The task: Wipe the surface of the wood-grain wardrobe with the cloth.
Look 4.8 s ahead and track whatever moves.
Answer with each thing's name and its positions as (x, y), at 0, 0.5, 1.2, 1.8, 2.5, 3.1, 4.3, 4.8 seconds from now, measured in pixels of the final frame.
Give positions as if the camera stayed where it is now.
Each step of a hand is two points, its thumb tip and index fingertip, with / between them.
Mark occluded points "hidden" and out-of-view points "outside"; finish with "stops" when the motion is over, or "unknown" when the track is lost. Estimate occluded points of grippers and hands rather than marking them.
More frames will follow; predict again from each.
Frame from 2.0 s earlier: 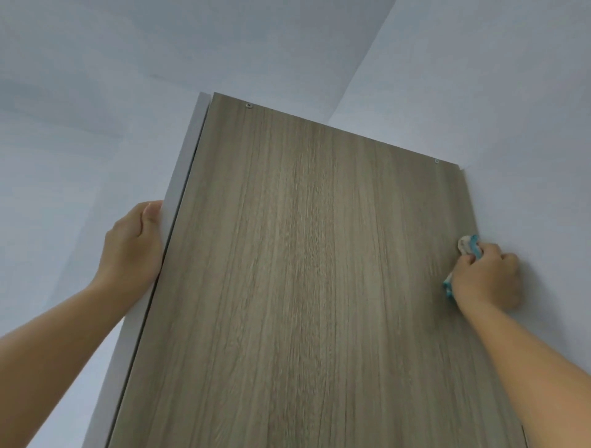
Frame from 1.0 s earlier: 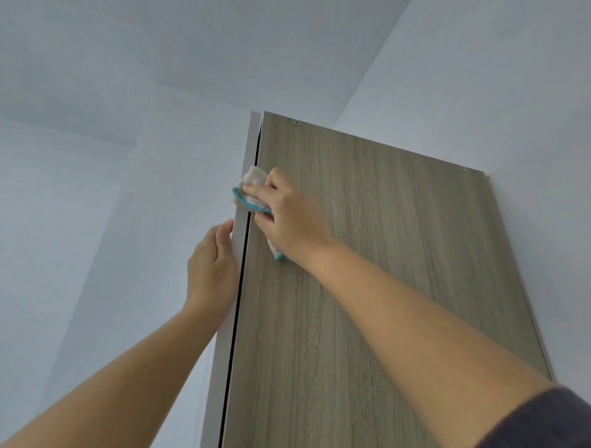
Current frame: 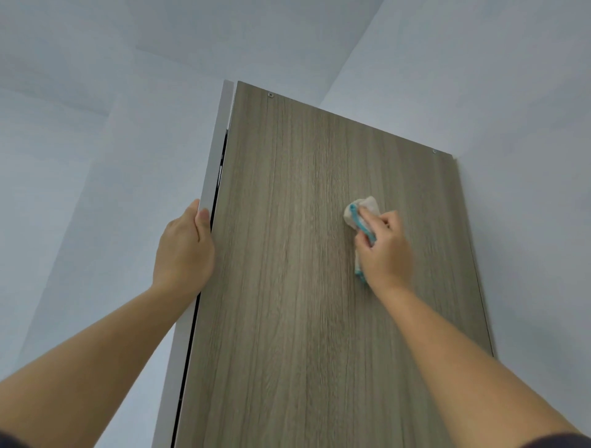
white cloth with blue trim: (361, 217) (467, 257) (345, 254) (203, 288) (380, 291) (481, 319) (205, 394) (425, 355)
left hand: (197, 209)/(211, 227) (200, 209)/(208, 237) (195, 209)/(211, 223) (196, 206)/(204, 208) (186, 210)/(198, 228) stops
right hand: (361, 233)/(362, 209) (472, 272)/(475, 253) (346, 275)/(346, 244) (218, 310)/(199, 278) (388, 314)/(382, 281) (485, 331)/(487, 313) (211, 411)/(204, 381) (425, 373)/(427, 349)

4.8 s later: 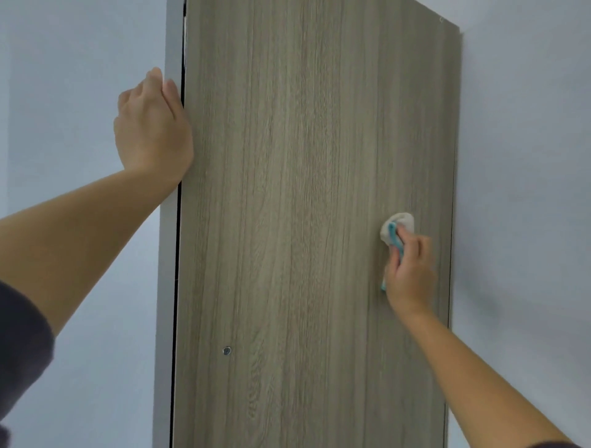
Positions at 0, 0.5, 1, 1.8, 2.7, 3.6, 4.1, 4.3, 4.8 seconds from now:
white cloth with blue trim: (396, 233) (446, 250) (309, 272) (273, 307) (432, 302) (184, 393) (401, 317) (440, 320) (398, 344)
left hand: (155, 80)/(166, 103) (157, 83)/(172, 111) (154, 154)/(167, 155) (167, 211)/(154, 179) (168, 224)/(156, 191) (166, 229)/(148, 199) (169, 322)/(142, 292) (162, 344)/(142, 312) (163, 348)/(155, 310)
right hand: (394, 247)/(399, 228) (448, 262)/(456, 247) (305, 298)/(311, 266) (283, 325)/(273, 303) (430, 313)/(435, 294) (193, 421)/(183, 391) (398, 335)/(403, 312) (439, 336)/(448, 316) (396, 359)/(399, 335)

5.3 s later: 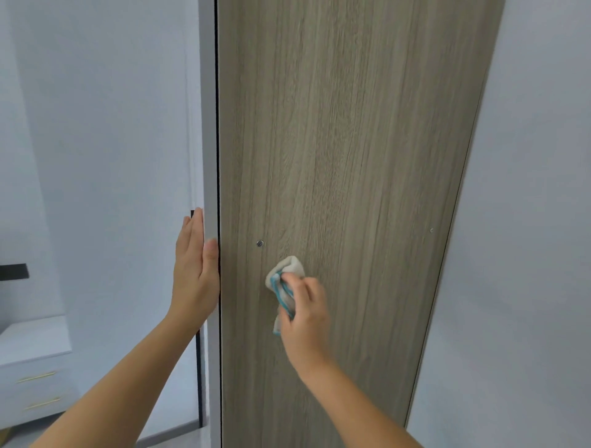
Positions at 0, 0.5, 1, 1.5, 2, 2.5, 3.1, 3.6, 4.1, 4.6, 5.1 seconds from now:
white cloth with blue trim: (284, 282) (228, 311) (348, 277) (432, 273) (415, 280) (279, 328) (259, 345) (398, 312) (424, 315) (318, 355) (221, 391)
left hand: (208, 239)/(199, 209) (207, 240)/(197, 212) (209, 275)/(196, 251) (206, 279)/(193, 261) (210, 276)/(193, 252) (216, 273)/(202, 249) (208, 293)/(194, 272) (207, 328)/(191, 310) (210, 328)/(202, 307) (216, 330)/(197, 316) (214, 335)/(192, 321)
right hand: (283, 308)/(283, 278) (236, 326)/(223, 307) (353, 301)/(351, 275) (429, 288)/(438, 271) (413, 294)/(419, 277) (274, 357)/(277, 328) (268, 373)/(261, 345) (397, 324)/(402, 308) (423, 326)/(428, 313) (315, 372)/(317, 353) (221, 423)/(218, 388)

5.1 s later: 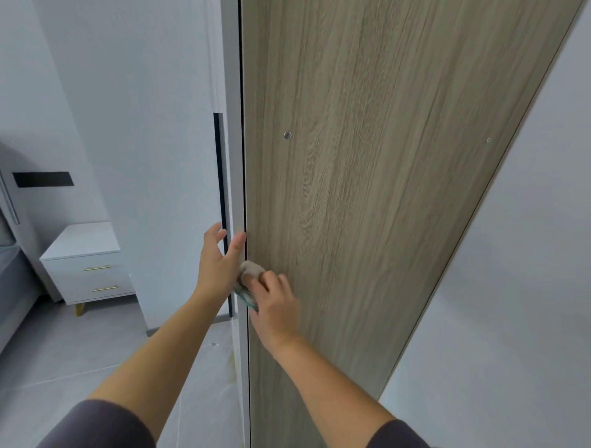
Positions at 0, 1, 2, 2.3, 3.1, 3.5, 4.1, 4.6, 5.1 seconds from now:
white cloth with blue trim: (248, 282) (446, 262) (327, 280) (257, 312) (404, 276) (436, 281) (349, 305) (255, 344) (327, 320)
left hand: (240, 232)/(219, 220) (240, 283)/(231, 254) (239, 287)/(240, 268) (242, 290)/(238, 266) (237, 290)/(234, 267) (237, 290)/(235, 267) (238, 290)/(233, 268) (247, 290)/(231, 266) (249, 292)/(231, 267)
right hand: (248, 307)/(245, 279) (443, 273)/(450, 262) (326, 290)/(328, 282) (261, 323)/(258, 313) (402, 287)/(406, 276) (434, 291)/(441, 279) (346, 314)/(348, 307) (260, 348)/(258, 347) (334, 332)/(332, 323)

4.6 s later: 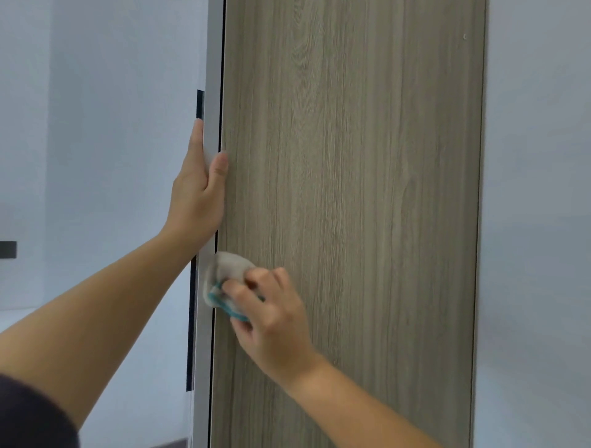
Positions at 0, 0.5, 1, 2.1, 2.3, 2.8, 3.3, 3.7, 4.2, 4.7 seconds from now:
white cloth with blue trim: (227, 282) (344, 262) (472, 275) (210, 377) (255, 367) (449, 332) (459, 346) (347, 392) outside (377, 399)
left hand: (219, 150)/(198, 117) (222, 152)/(198, 118) (223, 153)/(199, 121) (207, 281)/(200, 250) (207, 300)/(193, 263) (208, 319)/(189, 282) stops
right hand: (235, 297)/(231, 283) (358, 285)/(353, 262) (472, 293)/(475, 276) (215, 400)/(207, 372) (269, 389)/(258, 367) (454, 350)/(455, 331) (458, 361)/(461, 343) (342, 416)/(348, 391) outside/(214, 443) (384, 429)/(378, 399)

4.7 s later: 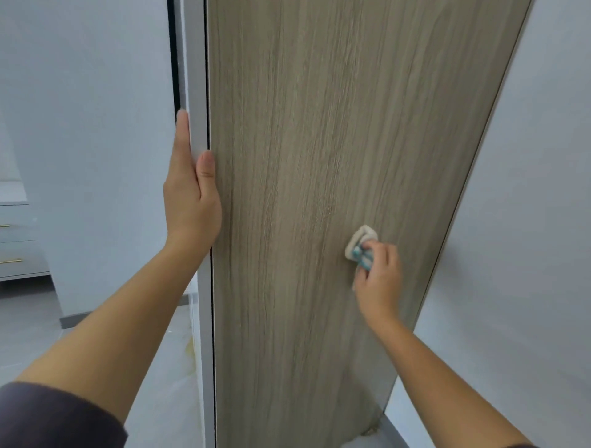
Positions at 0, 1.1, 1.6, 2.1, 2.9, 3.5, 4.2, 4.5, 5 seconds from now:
white cloth with blue trim: (361, 248) (328, 292) (224, 324) (283, 320) (421, 297) (299, 340) (242, 369) (370, 336) (409, 328)
left hand: (201, 149)/(178, 111) (202, 159)/(176, 121) (208, 236)/(188, 204) (201, 273)/(182, 250) (200, 275)/(197, 253) (205, 274)/(193, 250) (202, 275)/(191, 251) (201, 276)/(187, 254) (201, 280)/(192, 258)
right hand: (363, 269)/(362, 247) (324, 307)/(329, 288) (231, 351)/(223, 324) (296, 333)/(288, 317) (416, 311)/(426, 300) (294, 351)/(303, 338) (252, 394)/(249, 373) (372, 351)/(374, 338) (414, 336)/(415, 334)

